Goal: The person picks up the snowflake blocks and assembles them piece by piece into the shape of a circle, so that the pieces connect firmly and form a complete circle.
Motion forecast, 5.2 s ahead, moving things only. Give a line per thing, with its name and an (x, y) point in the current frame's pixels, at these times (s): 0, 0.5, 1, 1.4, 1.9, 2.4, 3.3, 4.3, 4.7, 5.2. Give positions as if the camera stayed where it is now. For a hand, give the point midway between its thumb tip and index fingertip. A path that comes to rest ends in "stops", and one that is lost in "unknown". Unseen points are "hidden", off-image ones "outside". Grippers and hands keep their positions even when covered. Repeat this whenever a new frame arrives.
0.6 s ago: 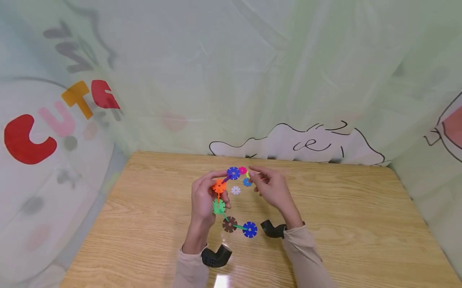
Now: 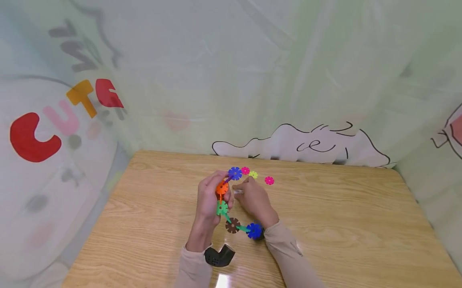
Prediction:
chain of colorful snowflake blocks: (222, 208) (226, 214) (227, 216) (232, 221) (233, 222) (235, 227) (221, 219) (221, 223) (225, 225) (227, 227)
dark blue snowflake block: (235, 174) (235, 176) (235, 177) (241, 179) (242, 181) (244, 184) (230, 181) (234, 186) (237, 188) (237, 190)
white snowflake block: (238, 191) (247, 191) (253, 174) (253, 180) (255, 183) (256, 185) (242, 178) (244, 183) (248, 186) (247, 188)
bright pink snowflake block: (269, 181) (269, 181) hidden hidden hidden hidden (267, 182) (259, 178) (256, 183) (254, 186)
left hand: (238, 176) (242, 177) (244, 178) (249, 180) (250, 182) (254, 185) (236, 183) (243, 186) (247, 188) (247, 189)
right hand: (244, 191) (255, 193) (261, 178) (262, 182) (264, 182) (264, 184) (272, 182) (270, 175) (268, 181) (267, 186)

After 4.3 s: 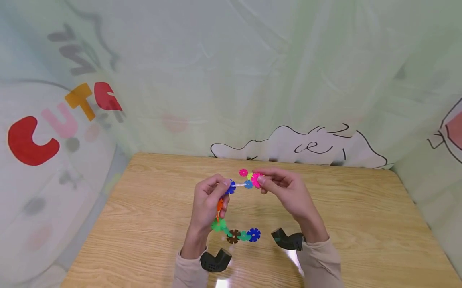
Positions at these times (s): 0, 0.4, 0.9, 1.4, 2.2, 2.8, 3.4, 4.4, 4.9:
chain of colorful snowflake blocks: (219, 225) (222, 227) (224, 229) (214, 219) (221, 220) (222, 221) (227, 223) (235, 229) (232, 220)
dark blue snowflake block: (231, 187) (234, 189) (234, 191) (218, 180) (213, 188) (217, 193) (220, 195) (221, 195) (215, 193)
white snowflake block: (240, 185) (243, 188) (241, 190) (225, 175) (218, 179) (223, 183) (228, 185) (234, 189) (215, 184)
bright pink snowflake block: (257, 180) (254, 185) (251, 187) (234, 172) (226, 174) (229, 177) (234, 177) (239, 182) (220, 176)
light blue snowflake block: (248, 184) (248, 184) (248, 184) (248, 184) (247, 189) (252, 197) (249, 176) (248, 184) (230, 174)
left hand: (240, 187) (244, 189) (244, 191) (228, 174) (230, 177) (235, 182) (240, 181) (245, 185) (229, 180)
right hand: (268, 177) (265, 183) (264, 188) (270, 170) (256, 190) (259, 197) (257, 182) (257, 186) (267, 175)

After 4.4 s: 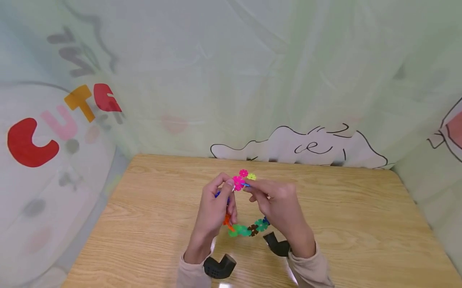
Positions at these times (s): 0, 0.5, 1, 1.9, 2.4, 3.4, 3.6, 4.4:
chain of colorful snowflake blocks: (235, 230) (232, 221) (232, 223) (234, 225) (236, 220) (238, 222) stops
white snowflake block: (233, 190) (215, 185) hidden hidden hidden hidden hidden hidden
bright pink snowflake block: (238, 183) (220, 177) (221, 178) (223, 179) (216, 176) (221, 177) (222, 177) (225, 180)
light blue snowflake block: (247, 185) (230, 175) (230, 175) (232, 178) (226, 172) (230, 173) (233, 174) (235, 179)
yellow snowflake block: (251, 177) (251, 177) (255, 181) (265, 179) (259, 173) (245, 176) stops
left hand: (245, 186) (228, 181) (231, 180) (236, 182) (231, 179) (235, 179) (236, 180) (237, 185)
right hand: (257, 187) (267, 175) (264, 188) (276, 180) (268, 174) (254, 179) stops

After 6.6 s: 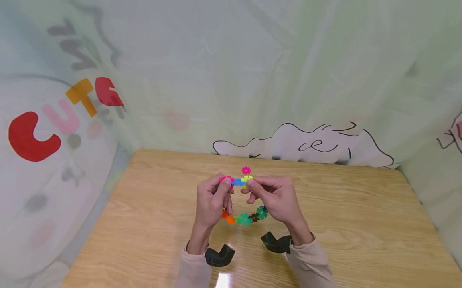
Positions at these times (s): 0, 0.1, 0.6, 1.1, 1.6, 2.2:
chain of colorful snowflake blocks: (240, 218) (239, 218) (232, 214) stops
dark blue snowflake block: hidden hidden (210, 194) (212, 202) (209, 203) (212, 206)
white snowflake block: hidden hidden (209, 184) (212, 192) (209, 194) hidden
bright pink snowflake block: (227, 182) (226, 178) (213, 176) (211, 184) (213, 186) (215, 189)
light blue snowflake block: (238, 182) (236, 180) (220, 171) (219, 177) (218, 178) (222, 180)
yellow snowflake block: (247, 181) (245, 178) (228, 167) (225, 171) (225, 172) (229, 174)
magenta snowflake block: (246, 170) (246, 170) (246, 170) (246, 170) (238, 168) (265, 192)
left hand: (242, 187) (239, 184) (227, 167) (226, 175) (228, 174) (235, 176)
right hand: (258, 184) (259, 181) (273, 168) (259, 181) (246, 176) (273, 192)

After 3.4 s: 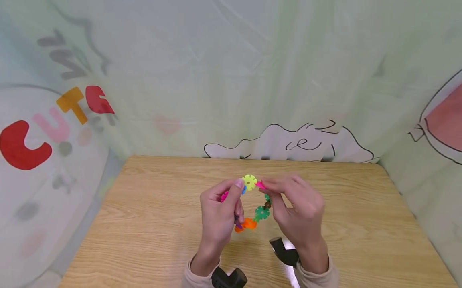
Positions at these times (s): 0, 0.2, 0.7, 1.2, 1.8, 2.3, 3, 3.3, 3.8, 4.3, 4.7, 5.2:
chain of colorful snowflake blocks: (253, 222) (251, 221) (251, 219) (257, 220) (252, 215) (253, 219) (252, 219) (251, 218) (247, 208) (257, 205) stops
dark blue snowflake block: hidden hidden hidden (231, 213) (224, 210) (224, 215) (225, 214) (225, 211) (229, 199) (243, 189) (250, 187) (256, 185)
white snowflake block: hidden hidden hidden hidden (221, 203) hidden hidden hidden (228, 190) (246, 183) (257, 186) (263, 186)
bright pink snowflake block: (224, 196) (225, 197) (223, 194) (225, 192) (222, 191) (212, 194) (212, 194) (213, 190) (227, 181) (249, 177) (263, 186) (270, 189)
light blue snowflake block: (244, 190) (245, 191) (241, 191) (237, 184) (226, 181) (230, 187) (231, 188) (230, 185) (234, 176) (256, 176) (269, 190) (274, 194)
yellow snowflake block: (249, 182) (249, 184) (247, 184) (242, 177) (231, 173) (235, 180) (236, 181) (235, 178) (241, 171) (264, 175) (274, 195) (277, 200)
magenta snowflake block: (261, 185) (259, 187) (255, 188) (253, 179) (243, 173) (247, 183) (247, 184) (246, 181) (249, 173) (269, 180) (275, 201) (275, 206)
left hand: (256, 186) (256, 186) (255, 187) (248, 184) (238, 179) (240, 184) (241, 187) (242, 182) (236, 168) (254, 192) (246, 187) (248, 202)
right hand: (274, 183) (275, 186) (274, 188) (285, 169) (276, 180) (276, 185) (272, 186) (269, 182) (271, 176) (287, 184) (286, 212) (289, 209)

